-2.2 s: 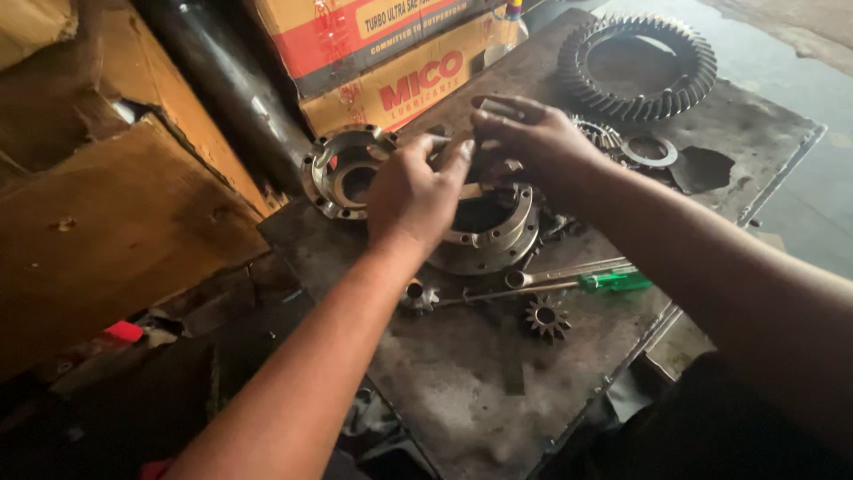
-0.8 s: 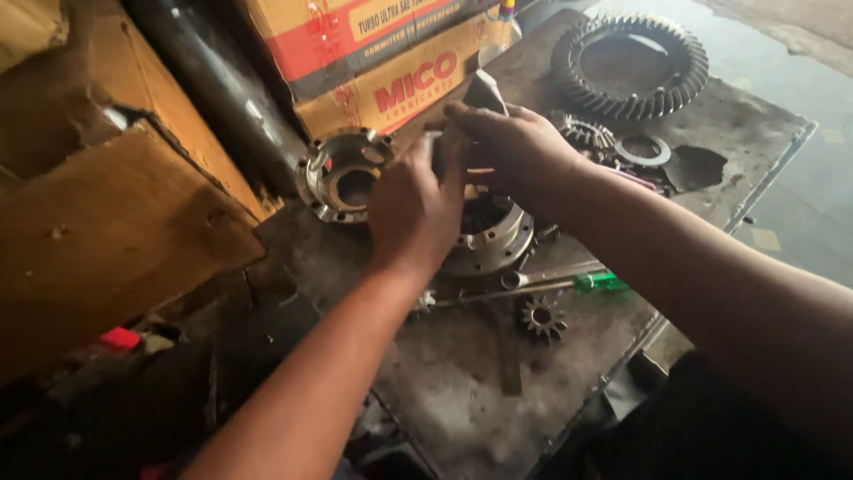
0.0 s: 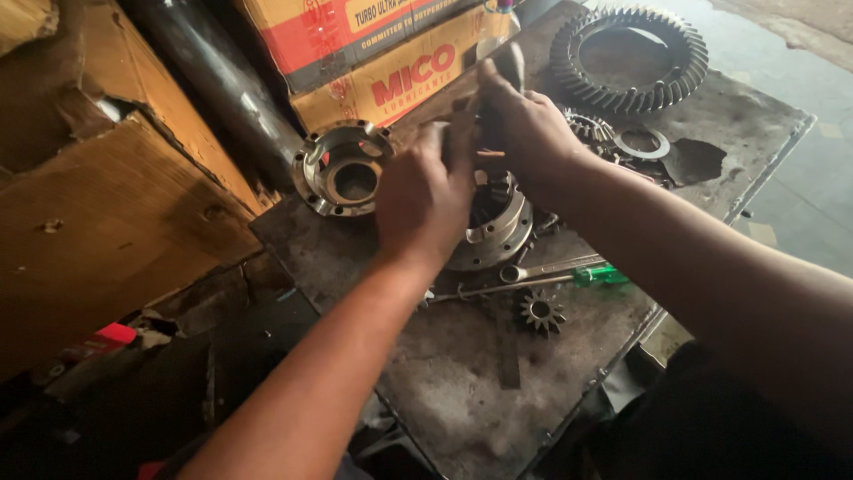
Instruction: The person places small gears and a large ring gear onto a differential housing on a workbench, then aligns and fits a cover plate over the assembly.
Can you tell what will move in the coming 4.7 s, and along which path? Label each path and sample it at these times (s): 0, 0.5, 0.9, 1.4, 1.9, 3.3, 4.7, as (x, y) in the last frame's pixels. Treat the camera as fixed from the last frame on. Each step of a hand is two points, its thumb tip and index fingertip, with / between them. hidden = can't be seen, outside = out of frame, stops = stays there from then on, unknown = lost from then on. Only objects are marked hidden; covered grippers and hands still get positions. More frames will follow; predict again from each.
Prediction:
dark sandpaper piece: (504, 71) (492, 87) (480, 84) (476, 84) (503, 66) (487, 92) (482, 80)
left hand: (470, 121)/(455, 130) (470, 134)/(477, 136) (463, 136)/(457, 150) (485, 143)/(462, 134) (478, 146)/(474, 134) (464, 162)/(433, 150) (475, 144)/(466, 145)
right hand: (489, 67)/(461, 103) (476, 113)/(456, 99) (454, 101)/(437, 117) (459, 106)/(446, 113) (477, 74)/(454, 100) (468, 110)/(452, 97) (478, 85)/(471, 68)

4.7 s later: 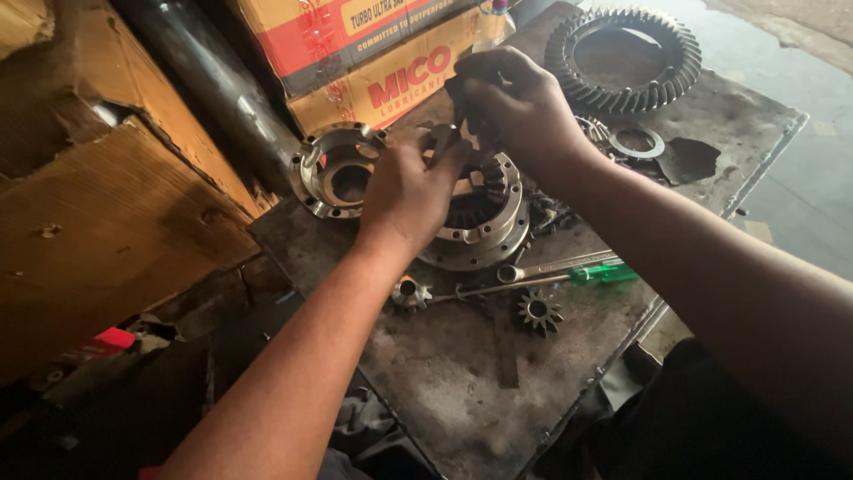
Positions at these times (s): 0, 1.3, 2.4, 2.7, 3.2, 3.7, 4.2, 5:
dark sandpaper piece: (473, 80) (453, 92) (452, 88) (455, 95) (471, 93) (475, 84) (467, 85) (460, 96)
short metal shaft: (443, 141) (435, 154) (436, 170) (437, 174) (441, 148) (448, 146) (443, 154) (440, 166)
left hand: (467, 143)/(458, 145) (448, 135)/(468, 141) (449, 140)/(469, 142) (449, 149)/(471, 144) (470, 152)/(428, 150) (471, 150)/(440, 158) (448, 133)/(459, 175) (440, 137)/(462, 154)
right hand: (469, 85)/(462, 68) (454, 101)/(441, 108) (460, 100)/(440, 92) (464, 108)/(441, 99) (459, 98)/(457, 108) (458, 89)/(456, 99) (465, 92)/(448, 80) (465, 112)/(448, 99)

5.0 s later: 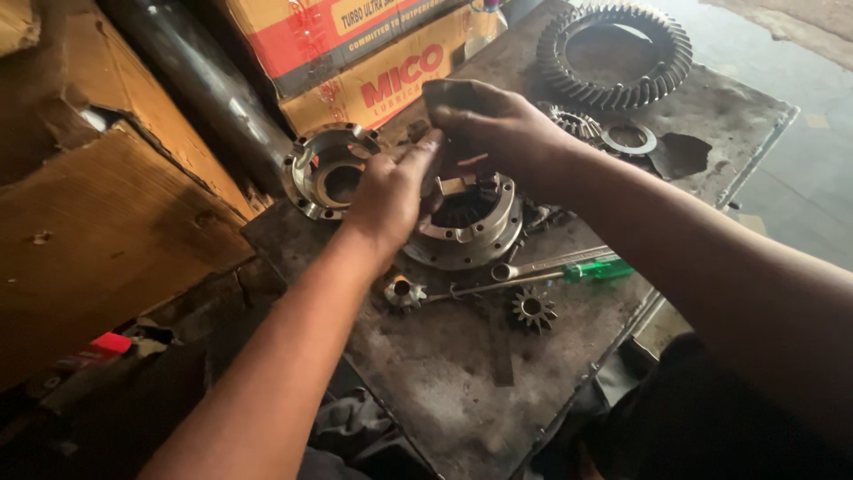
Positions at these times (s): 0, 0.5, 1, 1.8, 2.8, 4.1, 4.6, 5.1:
dark sandpaper piece: (449, 97) (469, 84) (466, 89) (468, 91) (478, 75) (467, 101) (455, 98) (477, 92)
short metal shaft: (431, 167) (423, 167) (425, 173) (436, 155) (429, 139) (424, 149) (418, 144) (424, 156)
left hand: (430, 138)/(452, 154) (422, 133)/(447, 131) (426, 145)/(456, 153) (460, 152)/(425, 161) (447, 131)/(441, 151) (441, 146)/(422, 147) (441, 138)/(433, 135) (441, 155)/(438, 168)
right hand: (454, 113)/(438, 101) (465, 81)/(442, 95) (451, 89)/(441, 114) (445, 92)/(439, 81) (460, 73)/(443, 73) (453, 112)/(440, 91) (450, 111)/(441, 101) (455, 88)/(443, 105)

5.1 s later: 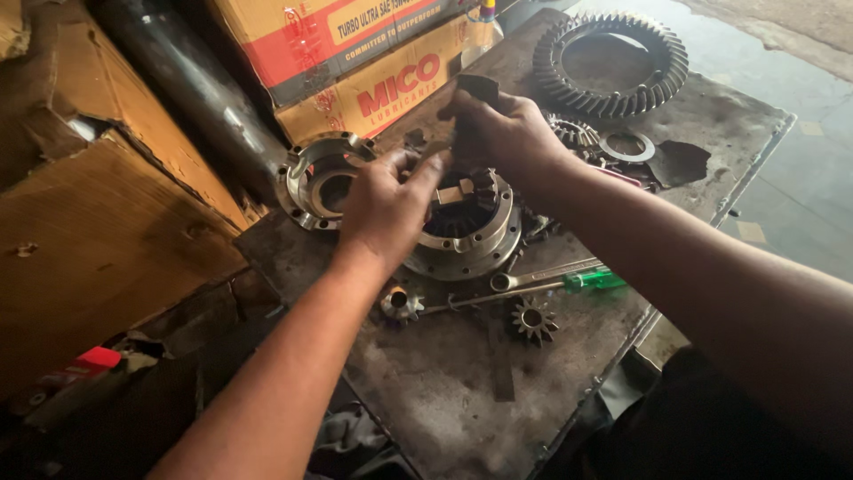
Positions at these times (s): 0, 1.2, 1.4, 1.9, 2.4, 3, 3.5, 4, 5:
dark sandpaper piece: (475, 97) (464, 108) (477, 98) (481, 91) (461, 114) (473, 77) (457, 110) (472, 95) (453, 115)
short metal shaft: (421, 161) (422, 158) (418, 155) (426, 155) (412, 167) (423, 179) stops
left hand: (439, 161)/(436, 173) (442, 159)/(420, 160) (440, 155)/(429, 155) (442, 158)/(434, 156) (428, 156)/(434, 167) (416, 147)/(446, 154) (409, 152)/(437, 173) (414, 142)/(446, 163) (409, 145)/(444, 169)
right hand: (452, 93)/(440, 110) (458, 125)/(440, 104) (458, 99)/(442, 102) (461, 83)/(442, 102) (457, 122)/(443, 118) (457, 84)/(443, 109) (447, 124)/(433, 110) (449, 95)/(432, 101) (442, 134)/(433, 112)

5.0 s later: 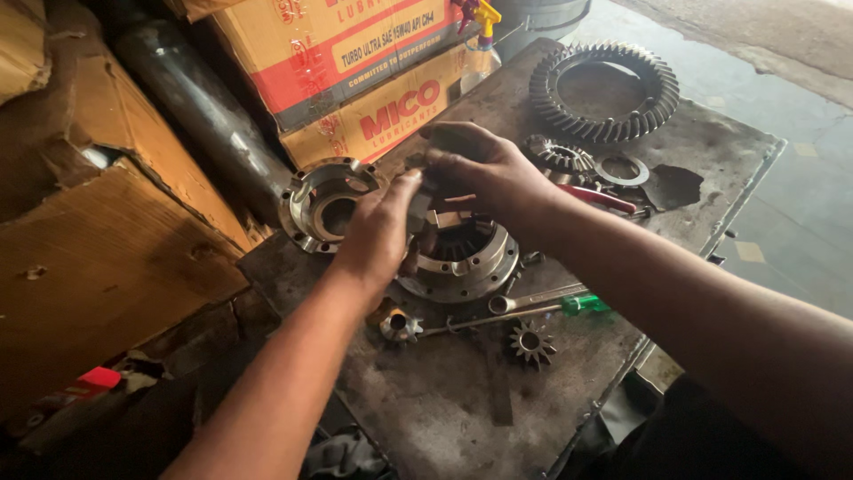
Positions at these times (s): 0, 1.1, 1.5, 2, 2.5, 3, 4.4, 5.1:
dark sandpaper piece: (450, 139) (465, 151) (462, 146) (471, 129) (464, 150) (468, 145) (445, 160) (449, 154)
short metal shaft: (418, 207) (422, 187) (425, 186) (431, 191) (427, 196) (430, 196) (422, 192) (426, 190)
left hand: (407, 169)/(442, 191) (448, 197)/(419, 199) (444, 192)/(422, 203) (449, 187)/(420, 190) (447, 192)/(415, 196) (456, 210)/(423, 200) (448, 208)/(410, 189) (440, 208)/(410, 173)
right hand: (440, 157)/(431, 136) (451, 163)/(445, 161) (447, 153)/(441, 153) (451, 132)/(441, 150) (448, 149)/(439, 166) (452, 147)/(445, 165) (441, 175)/(436, 175) (441, 167)/(438, 158)

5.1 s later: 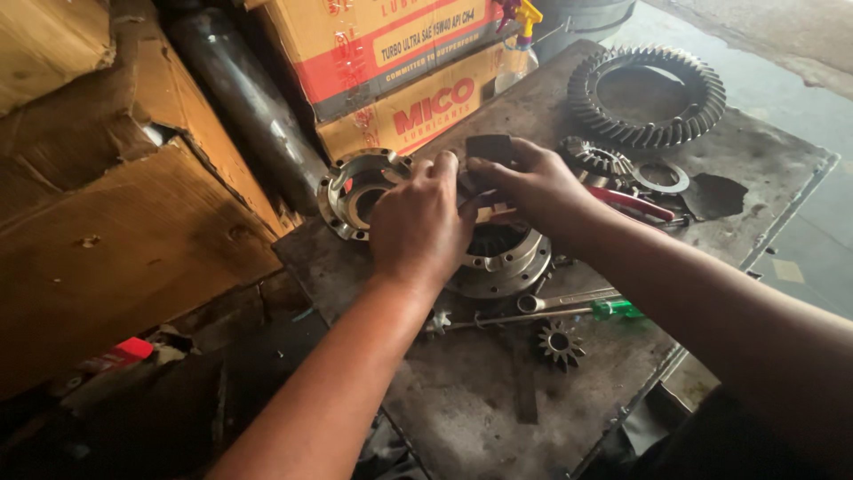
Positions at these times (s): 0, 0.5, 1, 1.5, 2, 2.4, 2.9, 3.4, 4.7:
dark sandpaper piece: (489, 151) (507, 138) (493, 145) (510, 139) (493, 153) (490, 147) (516, 136) (501, 148) (524, 126)
short metal shaft: (465, 185) (470, 182) (463, 181) (464, 180) (462, 184) (462, 181) (472, 182) (466, 178) (478, 210)
left hand: (478, 204)/(450, 168) (481, 201)/(450, 169) (478, 197)/(444, 165) (474, 200)/(443, 172) (477, 202)/(447, 169) (478, 200)/(446, 165) (483, 200)/(452, 165) (479, 197)/(450, 164) (476, 168)/(496, 167)
right hand: (481, 163)/(476, 155) (491, 142)/(478, 149) (489, 155)/(479, 144) (495, 146)/(472, 146) (484, 166)/(476, 155) (484, 157)/(478, 147) (493, 135)/(479, 149) (486, 161)/(480, 160) (508, 128)/(496, 133)

